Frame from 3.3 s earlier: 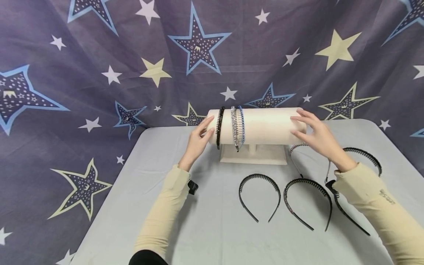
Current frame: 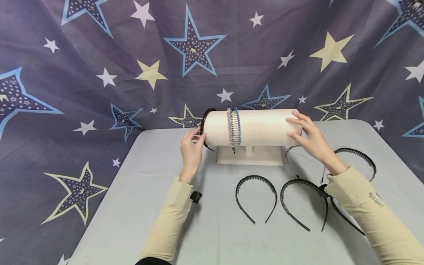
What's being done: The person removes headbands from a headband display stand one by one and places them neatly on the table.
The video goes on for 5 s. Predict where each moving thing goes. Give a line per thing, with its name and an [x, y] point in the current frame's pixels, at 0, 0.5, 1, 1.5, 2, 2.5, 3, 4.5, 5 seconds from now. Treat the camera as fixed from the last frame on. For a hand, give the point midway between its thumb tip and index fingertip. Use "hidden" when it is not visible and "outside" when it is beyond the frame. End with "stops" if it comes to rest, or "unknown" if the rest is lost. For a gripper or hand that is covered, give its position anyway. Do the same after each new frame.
black toothed headband: [204, 118] [198, 115] [192, 117] [190, 128] [192, 139] [197, 150] [204, 161] [211, 175] [214, 177]
left hand: [199, 130] [191, 132] [181, 135] [175, 143] [174, 152] [179, 162] [185, 170] [192, 185] [193, 177]

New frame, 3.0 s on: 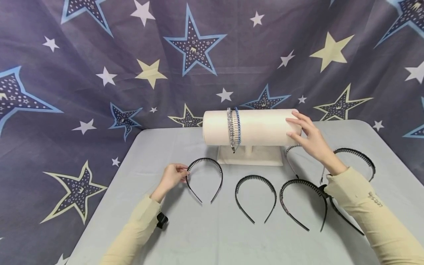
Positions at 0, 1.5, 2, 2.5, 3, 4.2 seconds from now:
black toothed headband: [204, 160] [211, 174] [216, 177] stops
left hand: [185, 170] [192, 184] [193, 177] [200, 165] [209, 155] [226, 136]

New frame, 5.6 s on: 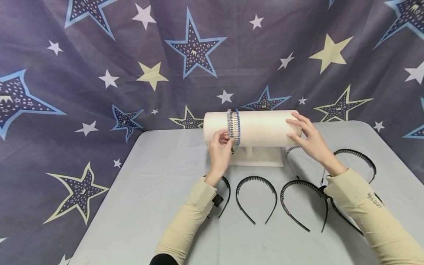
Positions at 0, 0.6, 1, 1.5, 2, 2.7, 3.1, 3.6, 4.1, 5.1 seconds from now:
black and silver patterned headband: [230, 125] [224, 124] [219, 124] [213, 123] [207, 123] [203, 122] [200, 121] [194, 119] [186, 117] [173, 128]
left hand: [226, 134] [219, 135] [214, 136] [209, 137] [204, 137] [198, 138] [196, 138] [190, 136] [179, 138] [158, 146]

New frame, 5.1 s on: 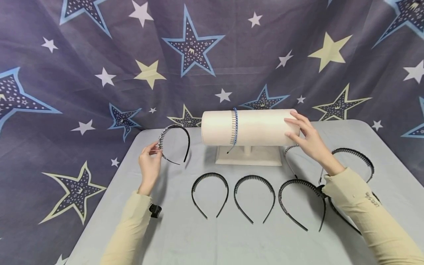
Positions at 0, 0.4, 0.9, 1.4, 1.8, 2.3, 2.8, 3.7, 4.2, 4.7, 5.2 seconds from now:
black and silver patterned headband: [171, 127] [169, 133] [168, 142] [168, 152] [170, 158] [171, 166] stops
left hand: [155, 145] [149, 150] [146, 156] [146, 165] [148, 170] [149, 177] [151, 179] [178, 158] [197, 152] [213, 148] [224, 144]

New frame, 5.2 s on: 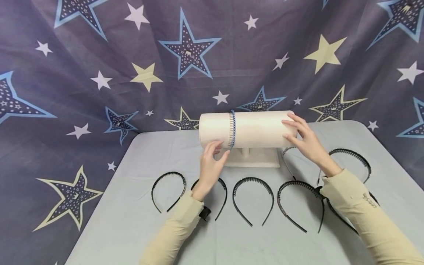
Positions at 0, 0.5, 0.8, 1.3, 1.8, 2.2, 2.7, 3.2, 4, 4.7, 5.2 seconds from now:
blue toothed headband: [234, 127] [234, 127] [234, 127] [233, 127] [229, 126] [220, 126] [212, 126] [204, 125] [191, 122] [181, 125] [181, 125]
left hand: [222, 146] [226, 142] [228, 141] [228, 141] [223, 141] [215, 141] [208, 141] [199, 141] [183, 143] [167, 143] [162, 140]

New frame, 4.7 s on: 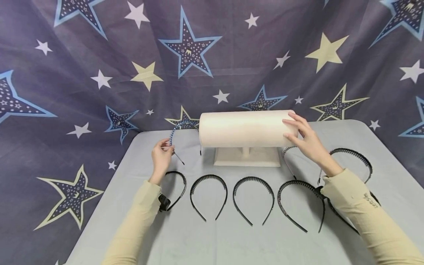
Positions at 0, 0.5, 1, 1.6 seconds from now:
blue toothed headband: [182, 124] [181, 124] [181, 129] [181, 135]

